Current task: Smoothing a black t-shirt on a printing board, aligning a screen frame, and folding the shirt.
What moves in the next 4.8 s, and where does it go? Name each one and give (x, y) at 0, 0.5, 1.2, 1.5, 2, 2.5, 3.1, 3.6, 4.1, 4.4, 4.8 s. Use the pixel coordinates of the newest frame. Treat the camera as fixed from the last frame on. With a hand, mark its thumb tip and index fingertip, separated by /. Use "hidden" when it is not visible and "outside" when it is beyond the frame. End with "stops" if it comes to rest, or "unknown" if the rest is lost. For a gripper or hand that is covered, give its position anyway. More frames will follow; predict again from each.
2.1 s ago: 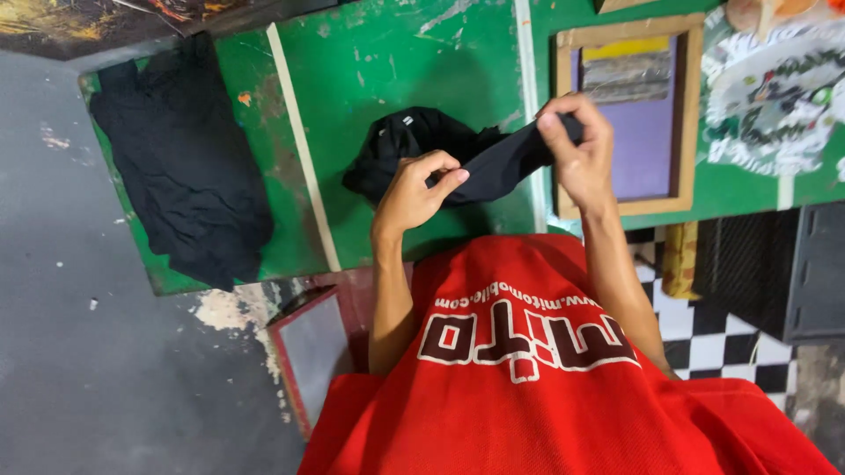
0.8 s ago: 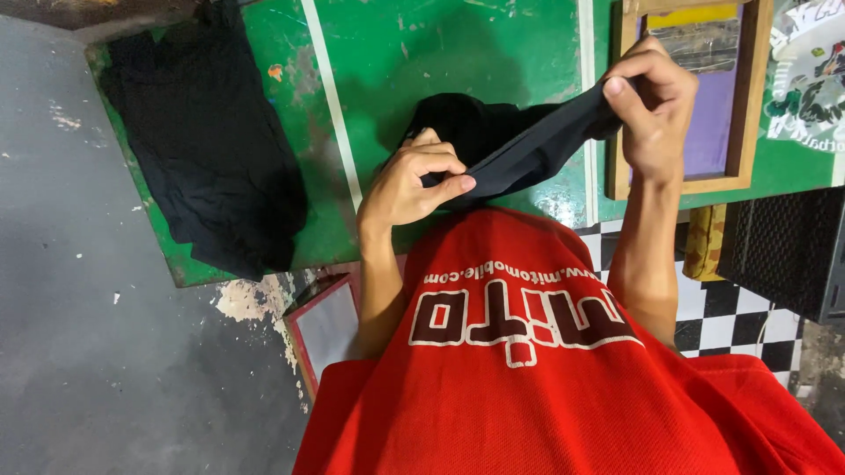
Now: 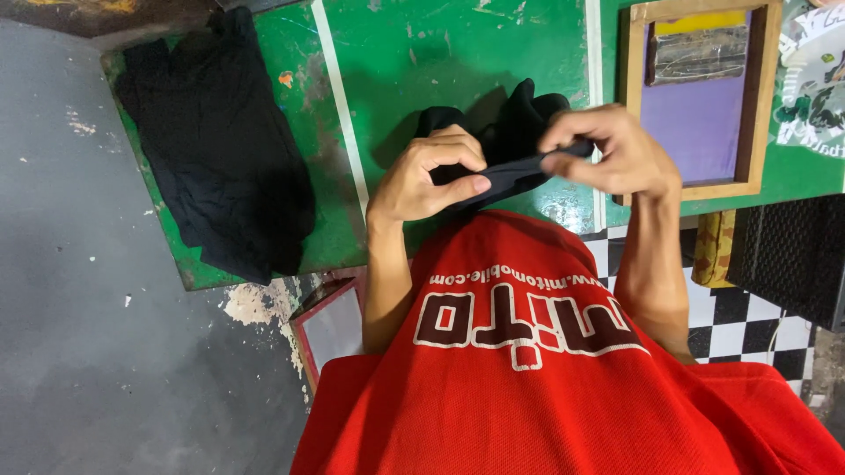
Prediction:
black t-shirt with white lettering: (504, 145) (490, 147) (488, 161) (497, 158) (499, 159) (489, 152) (489, 146) (502, 141) (501, 134) (497, 145) (502, 135)
left hand: (492, 180)/(487, 181) (502, 182)/(476, 178) (493, 157)/(491, 152) (485, 159)/(485, 154) (480, 179)/(474, 166) (463, 172)/(463, 178) (481, 131)/(441, 59) (485, 169)/(469, 117) (521, 176)/(481, 86) (500, 172)/(473, 109) (483, 140)/(469, 104)
right hand: (540, 164)/(540, 161) (493, 177)/(487, 169) (510, 149)/(506, 145) (523, 153)/(519, 133) (509, 161)/(506, 152) (513, 166)/(508, 159) (487, 139)/(507, 154) (517, 153)/(512, 120) (498, 157)/(486, 143) (527, 148)/(518, 150) (510, 160)/(502, 151)

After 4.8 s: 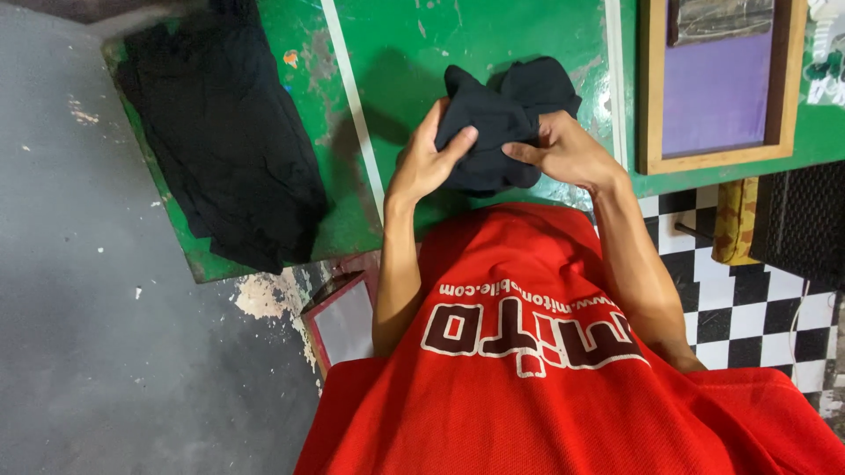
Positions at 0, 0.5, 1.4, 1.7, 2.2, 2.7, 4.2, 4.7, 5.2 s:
black t-shirt with white lettering: (499, 128) (510, 128) (495, 128) (503, 130) (492, 104) (505, 120) (502, 99) (495, 101) (496, 107)
left hand: (480, 135)/(464, 98) (469, 167)/(461, 112) (425, 102)/(404, 84) (458, 119)/(447, 86) (424, 128)/(409, 88) (472, 152)/(448, 78) (459, 122)/(431, 94) (448, 127)/(417, 101) (453, 151)/(463, 137)
right hand: (508, 153)/(501, 144) (528, 118)/(529, 111) (519, 199)/(498, 194) (512, 162)/(495, 182) (570, 76)/(522, 84) (531, 131)/(461, 159) (473, 113)/(493, 105) (501, 100)/(506, 103) (566, 89)/(574, 83)

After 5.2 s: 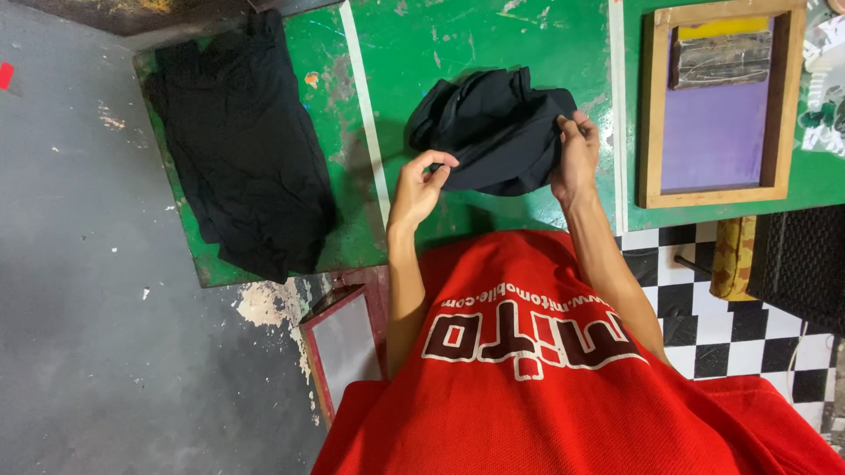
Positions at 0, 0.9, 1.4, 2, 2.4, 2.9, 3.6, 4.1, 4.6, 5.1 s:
black t-shirt with white lettering: (491, 132) (498, 117) (494, 114) (487, 129) (489, 120) (490, 124) (519, 125) (501, 148) (511, 214) (503, 223)
left hand: (447, 173)/(458, 160) (504, 158)/(502, 142) (489, 160)/(483, 127) (472, 162)/(472, 154) (465, 151)/(478, 129) (489, 166)/(486, 167) (457, 115)/(452, 82) (470, 125)/(457, 99) (488, 210)/(477, 201) (495, 241)/(489, 228)
right hand: (561, 118)/(569, 113) (509, 169)/(511, 146) (491, 174)/(490, 145) (510, 126)/(511, 117) (547, 119)/(556, 118) (550, 124)/(552, 100) (571, 75)/(575, 68) (519, 131)/(525, 124) (541, 220)/(565, 187) (524, 232)/(528, 229)

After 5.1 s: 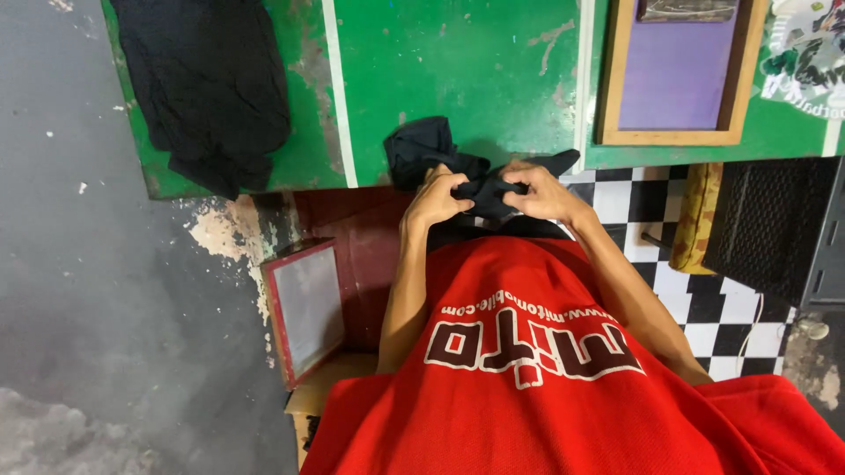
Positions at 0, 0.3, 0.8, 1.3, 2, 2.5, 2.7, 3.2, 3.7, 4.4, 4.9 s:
black t-shirt with white lettering: (482, 187) (485, 192) (477, 192) (468, 163) (494, 125) (501, 94) (500, 86) (488, 94) (487, 95) (487, 77) (500, 56)
left hand: (471, 206)/(466, 192) (463, 200)/(459, 189) (425, 197)/(427, 184) (369, 162)/(364, 154) (399, 23)/(361, 6) (425, 140)/(401, 129) (424, 150)/(402, 138) (414, 131)/(401, 133) (411, 135)/(403, 139) (408, 143)/(401, 135) (453, 30)/(438, 6)
right hand: (502, 198)/(506, 196) (506, 210)/(503, 191) (506, 190)/(493, 177) (555, 132)/(558, 131) outside (581, 148)/(613, 143) (573, 166)/(607, 151) (460, 24)/(468, 25) outside outside (524, 16)/outside

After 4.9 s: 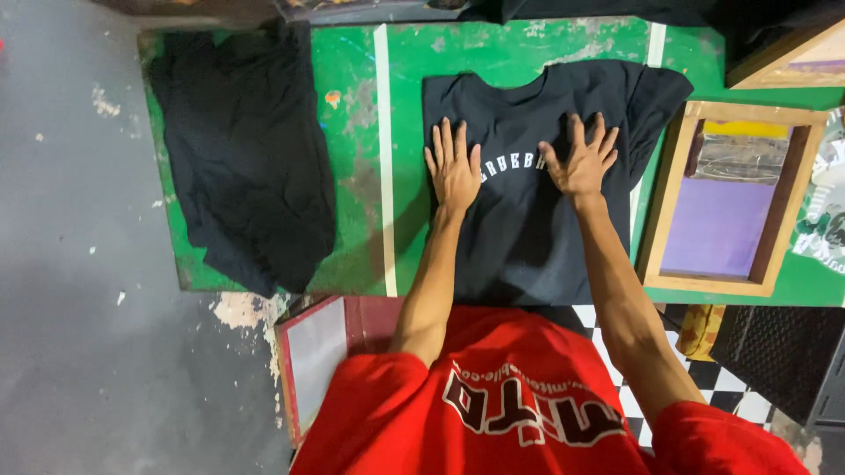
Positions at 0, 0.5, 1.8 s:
black t-shirt with white lettering: (526, 191) (526, 191) (506, 226)
left hand: (473, 147)/(461, 124) (458, 119)/(437, 93) (471, 217)/(467, 200)
right hand: (544, 142)/(573, 115) (553, 126)/(585, 97) (559, 317)/(579, 311)

